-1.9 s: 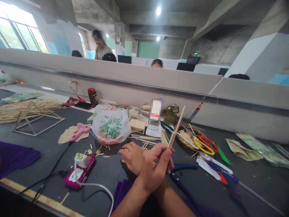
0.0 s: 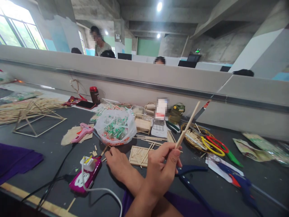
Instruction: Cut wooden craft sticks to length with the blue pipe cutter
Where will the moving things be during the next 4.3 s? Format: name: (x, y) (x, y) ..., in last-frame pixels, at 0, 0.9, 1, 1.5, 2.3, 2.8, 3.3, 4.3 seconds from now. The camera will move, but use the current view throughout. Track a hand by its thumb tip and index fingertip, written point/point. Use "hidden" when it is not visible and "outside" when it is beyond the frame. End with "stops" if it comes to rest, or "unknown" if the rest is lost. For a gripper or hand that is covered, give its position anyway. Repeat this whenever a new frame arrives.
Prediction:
long wooden craft stick: (186, 128) (191, 130) (193, 130) (194, 131) (188, 141) (199, 152) (193, 147) (190, 151)
left hand: (178, 151)/(183, 151) (181, 153)/(186, 154) (180, 152)/(185, 153) (181, 154)/(185, 154) (187, 152)/(186, 156) (173, 154)/(176, 151) (171, 151)/(172, 147) (144, 134)/(139, 132)
right hand: (110, 160)/(107, 157) (118, 133)/(118, 134) (115, 144)/(115, 145) (113, 150)/(113, 151) (194, 151)/(186, 145) (198, 152)/(193, 150) (189, 154)/(183, 154) (188, 155)/(184, 156)

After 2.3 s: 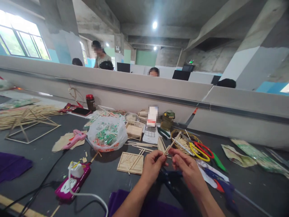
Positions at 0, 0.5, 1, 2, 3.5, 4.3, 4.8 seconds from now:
long wooden craft stick: (170, 146) (182, 157) (177, 153) (175, 156) (171, 152) stops
left hand: (168, 157)/(168, 161) (160, 160)/(162, 157) (158, 156)/(159, 153) (133, 140)/(128, 138) (173, 158)/(175, 159) (172, 157)/(174, 157) (171, 156)/(174, 154)
right hand: (174, 155)/(168, 150) (180, 156)/(177, 156) (173, 159)/(169, 159) (172, 160)/(169, 162) (170, 163)/(166, 165) (169, 163)/(165, 166) (168, 163)/(164, 162)

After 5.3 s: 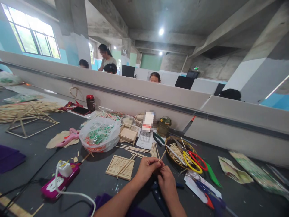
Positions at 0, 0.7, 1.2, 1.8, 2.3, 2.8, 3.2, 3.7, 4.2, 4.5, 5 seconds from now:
blue pipe cutter: (155, 189) (156, 185) (172, 168) (163, 175) (161, 174) (160, 175) (160, 174) (159, 175) (160, 173) (164, 171) (164, 172)
long wooden craft stick: (161, 158) (156, 153) (148, 157) (155, 167) (155, 166) (155, 168) (155, 168) (156, 168) (156, 166) (168, 163) (170, 164)
left hand: (162, 164)/(164, 164) (157, 160)/(158, 161) (152, 157)/(152, 157) (154, 175)/(153, 177) (153, 176)/(152, 178) (152, 178)/(152, 179) (151, 177)/(152, 179) (153, 177)/(152, 179) (155, 174)/(156, 174) (159, 168)/(158, 167) (162, 167)/(158, 169)
right hand: (158, 171)/(153, 171) (166, 211)/(160, 179) (174, 182)/(172, 164) (168, 186)/(161, 167) (165, 186)/(158, 168) (166, 187)/(158, 167) (163, 184)/(157, 170) (161, 184)/(156, 173) (161, 181)/(157, 174) (165, 179)/(161, 169) (165, 180)/(161, 167)

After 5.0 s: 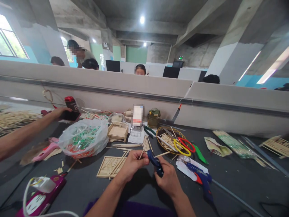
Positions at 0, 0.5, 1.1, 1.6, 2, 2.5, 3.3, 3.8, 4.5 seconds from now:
long wooden craft stick: (159, 156) (159, 156) (159, 156) (157, 155) (158, 158) (153, 151) (156, 154) (156, 153) (155, 150)
left hand: (152, 161)/(148, 163) (151, 161)/(150, 167) (150, 160)/(149, 167) (150, 159)/(148, 164) (151, 161)/(146, 168) (148, 156)/(148, 160) (149, 159)/(148, 162) (148, 158)/(148, 161) (148, 156)/(146, 160)
right hand: (157, 171)/(152, 159) (157, 171)/(152, 160) (156, 171)/(152, 160) (156, 171)/(151, 159) (157, 171)/(152, 160) (158, 171)/(154, 159) (157, 171)/(153, 158) (156, 171)/(152, 161) (152, 167)/(150, 161)

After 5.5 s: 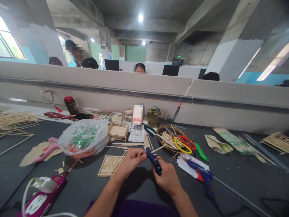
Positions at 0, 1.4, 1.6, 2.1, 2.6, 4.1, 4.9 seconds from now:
blue pipe cutter: (154, 161) (154, 173) stops
long wooden craft stick: (156, 150) (153, 151) (152, 156) (151, 159) (150, 158) (143, 157) (149, 155)
short wooden craft stick: (140, 153) (142, 154) hidden hidden hidden hidden (146, 153)
left hand: (149, 155)/(147, 162) (146, 153)/(146, 159) (149, 157)/(149, 163) (151, 160)/(151, 165) (149, 159)/(150, 165) (146, 149)/(144, 163) (152, 156)/(149, 158)
right hand: (155, 167)/(153, 160) (157, 161)/(156, 153) (157, 160)/(153, 153) (156, 160)/(153, 157) (155, 159)/(153, 158) (162, 157)/(161, 164) (154, 160)/(151, 155)

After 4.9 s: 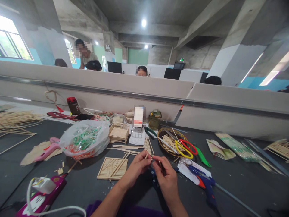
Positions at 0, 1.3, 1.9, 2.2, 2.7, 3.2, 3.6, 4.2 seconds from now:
blue pipe cutter: (155, 178) (155, 178) (153, 177) (157, 173) (151, 160) stops
long wooden craft stick: (149, 159) (130, 168) (129, 150) (128, 150) (138, 153) stops
short wooden craft stick: (146, 157) (126, 148) hidden hidden hidden hidden hidden hidden
left hand: (152, 160)/(149, 162) (133, 145)/(134, 145) (138, 148)/(137, 148) (137, 145)/(137, 147) (142, 152)/(143, 153) (144, 156)/(144, 161) (144, 159)/(143, 163) (144, 159)/(143, 164)
right hand: (154, 164)/(152, 159) (165, 159)/(162, 156) (162, 197)/(159, 168) (167, 183)/(162, 169) (156, 171)/(154, 156) (159, 173)/(154, 156) (157, 174)/(152, 157) (155, 175)/(150, 161)

